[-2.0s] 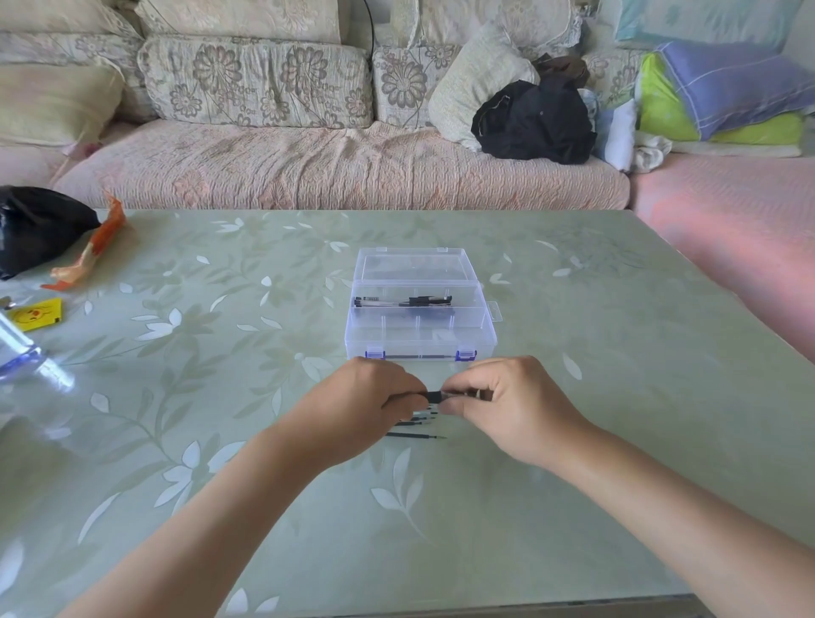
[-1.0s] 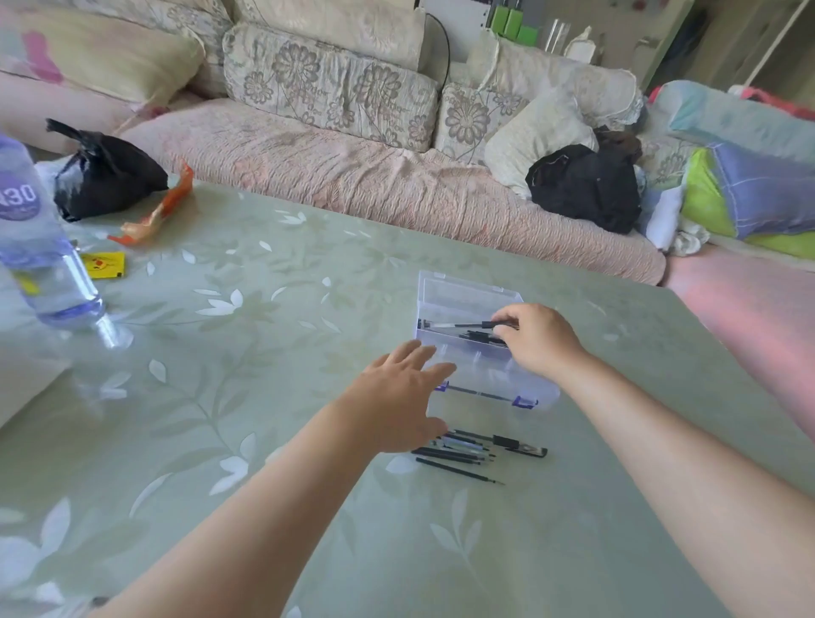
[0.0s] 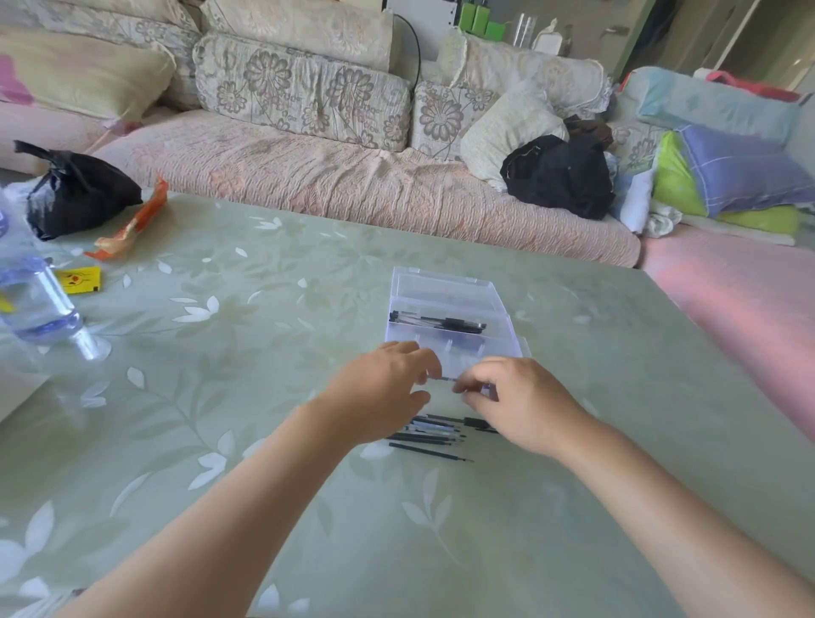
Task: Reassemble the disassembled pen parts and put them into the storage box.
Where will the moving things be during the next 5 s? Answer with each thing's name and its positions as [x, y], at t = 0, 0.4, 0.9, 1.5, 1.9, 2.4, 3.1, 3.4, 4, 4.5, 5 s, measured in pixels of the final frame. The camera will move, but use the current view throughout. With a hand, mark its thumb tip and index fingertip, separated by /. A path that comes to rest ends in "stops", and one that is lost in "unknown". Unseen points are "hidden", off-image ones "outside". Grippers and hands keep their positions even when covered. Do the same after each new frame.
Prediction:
black gel pen: [466, 422] [470, 420] [470, 395] [449, 399] [435, 397] [438, 405] [447, 413] stops
small metal pen tip cone: hidden hidden hidden hidden [470, 403] [472, 411] [481, 418] [475, 424] [476, 421] stops
left hand: [428, 386]/[439, 371] [437, 409]/[450, 393] [462, 401]/[471, 387] [448, 396]/[441, 402] [434, 395]/[435, 395] [438, 409]/[436, 406] [460, 417]/[453, 407] [457, 412]/[440, 421] [461, 413]/[454, 406] [458, 409]/[445, 417] [455, 406]/[441, 419]
right hand: [466, 391]/[454, 391] [489, 416]/[483, 415] [487, 398]/[478, 402] [470, 399]/[469, 409] [505, 421]/[476, 396] [502, 431]/[488, 424] [476, 417]/[469, 420] [471, 420]/[469, 423] [468, 424]/[478, 421] [465, 417]/[466, 419] [465, 415]/[469, 418]

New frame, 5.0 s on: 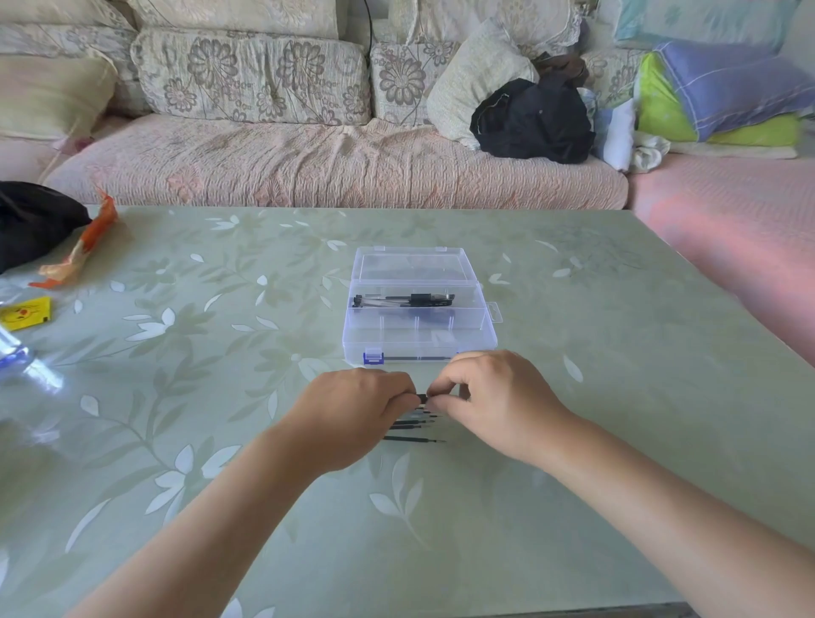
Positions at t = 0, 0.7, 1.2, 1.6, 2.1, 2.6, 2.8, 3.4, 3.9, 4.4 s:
black gel pen: [410, 399] [407, 395] [318, 360] [381, 376] [363, 377] [374, 386] [371, 373] [350, 358] [347, 351] [349, 360]
small metal pen tip cone: [430, 399] [435, 391] hidden hidden hidden [457, 389] [463, 380] stops
black ink refill: hidden [425, 394] [439, 368] [417, 380] [391, 385] [406, 401] stops
black ink refill: [416, 358] [416, 358] [416, 358] [416, 358] [416, 358] [416, 358] [416, 358] [414, 356] [410, 342] [427, 355]
left hand: [413, 388]/[404, 403] [407, 385]/[400, 403] [333, 361]/[321, 363] [400, 373]/[405, 367] [373, 370]/[379, 371] [376, 385]/[390, 377] [371, 368]/[382, 365] [341, 362]/[366, 343] [357, 351]/[365, 342] [371, 360]/[379, 360]
right hand: [424, 397]/[430, 398] [429, 391]/[434, 392] [470, 366]/[471, 378] [444, 377]/[446, 385] [469, 384]/[467, 389] [453, 389]/[448, 383] [450, 333]/[437, 338] [418, 342]/[421, 361] [410, 348]/[406, 346] [436, 362]/[429, 358]

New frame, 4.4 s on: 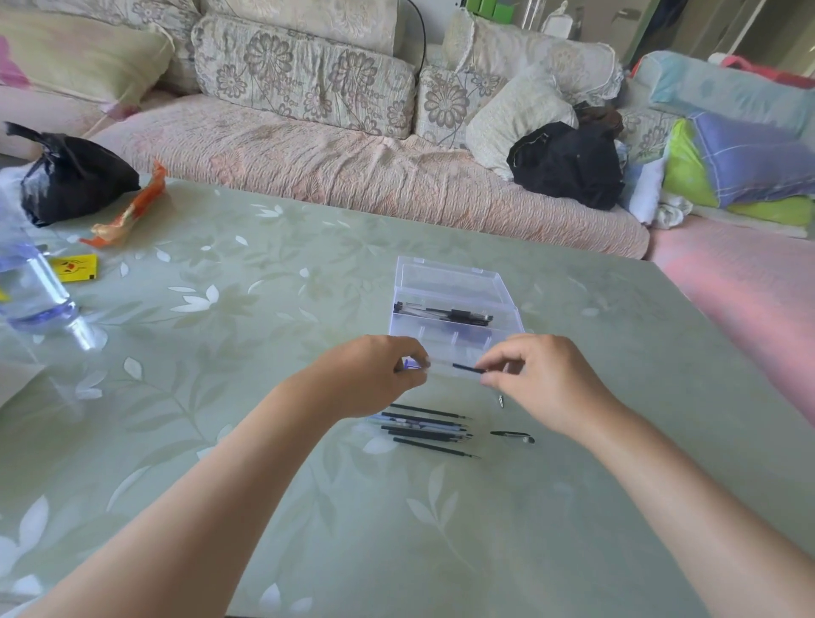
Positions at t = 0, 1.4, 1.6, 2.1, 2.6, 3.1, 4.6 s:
black gel pen: [400, 364] [436, 399] [425, 389] [427, 389] [429, 390] [428, 384] [441, 393]
small metal pen tip cone: [502, 400] [502, 400] [502, 400] [502, 400] [504, 400] [498, 389] [471, 397]
black ink refill: [479, 371] [488, 407] [481, 395] [466, 390] [465, 390] [457, 387] hidden
left hand: [422, 367]/[428, 369] [457, 401]/[460, 408] [448, 390]/[451, 398] [449, 391]/[453, 397] [451, 390]/[466, 388] [449, 387]/[463, 392] [452, 397]/[459, 409]
right hand: [483, 379]/[478, 374] [475, 409]/[472, 395] [498, 397]/[496, 392] [540, 387]/[508, 378] [514, 404]/[514, 415] [504, 390]/[495, 389] [469, 405]/[467, 397]

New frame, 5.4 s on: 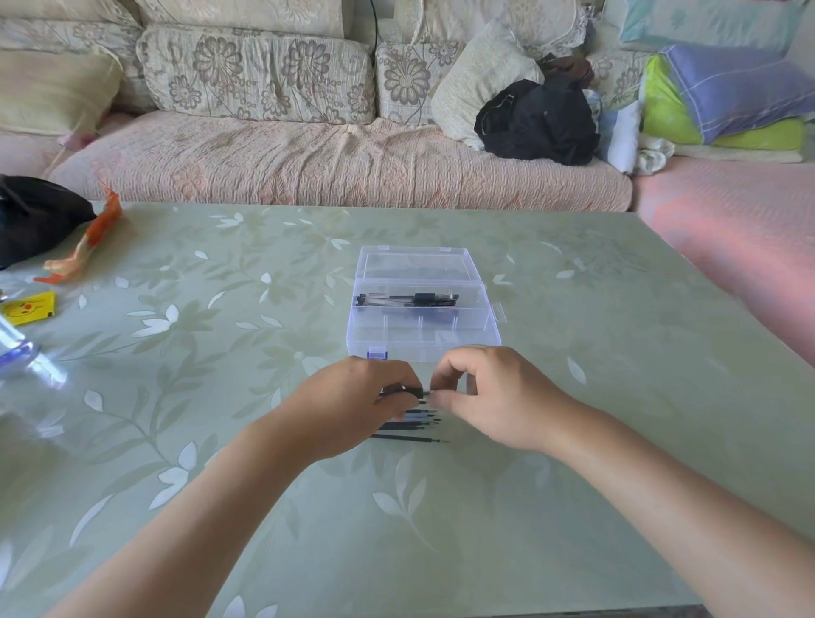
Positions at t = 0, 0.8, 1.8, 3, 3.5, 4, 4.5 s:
black gel pen: [400, 391] [404, 395] [404, 387] [416, 388] [420, 297] [405, 296] [408, 299]
pen cap with black clip: hidden hidden [470, 385] [454, 388] [460, 299] [431, 294] [433, 296]
left hand: [411, 393]/[417, 398] [407, 392]/[412, 408] [403, 385]/[413, 395] [412, 385]/[418, 390] [374, 348]/[375, 302] [379, 369]/[382, 327] [380, 369]/[384, 355]
right hand: [427, 393]/[441, 395] [430, 397]/[436, 399] [466, 385]/[456, 388] [432, 392]/[430, 399] [454, 304]/[445, 298] [433, 294]/[420, 290] [409, 338]/[395, 340]

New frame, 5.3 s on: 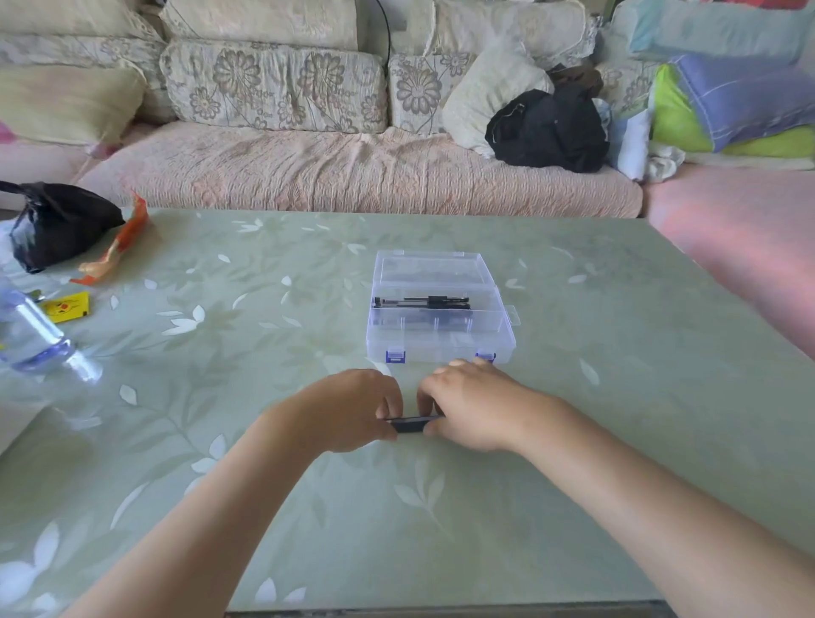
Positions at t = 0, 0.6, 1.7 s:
bunch of pen refills: [410, 423] [411, 423] [417, 404]
left hand: [394, 427]/[398, 416] [398, 421]/[396, 413] [399, 400]/[398, 400]
right hand: [422, 420]/[422, 407] [425, 412]/[423, 407] [443, 396]/[435, 404]

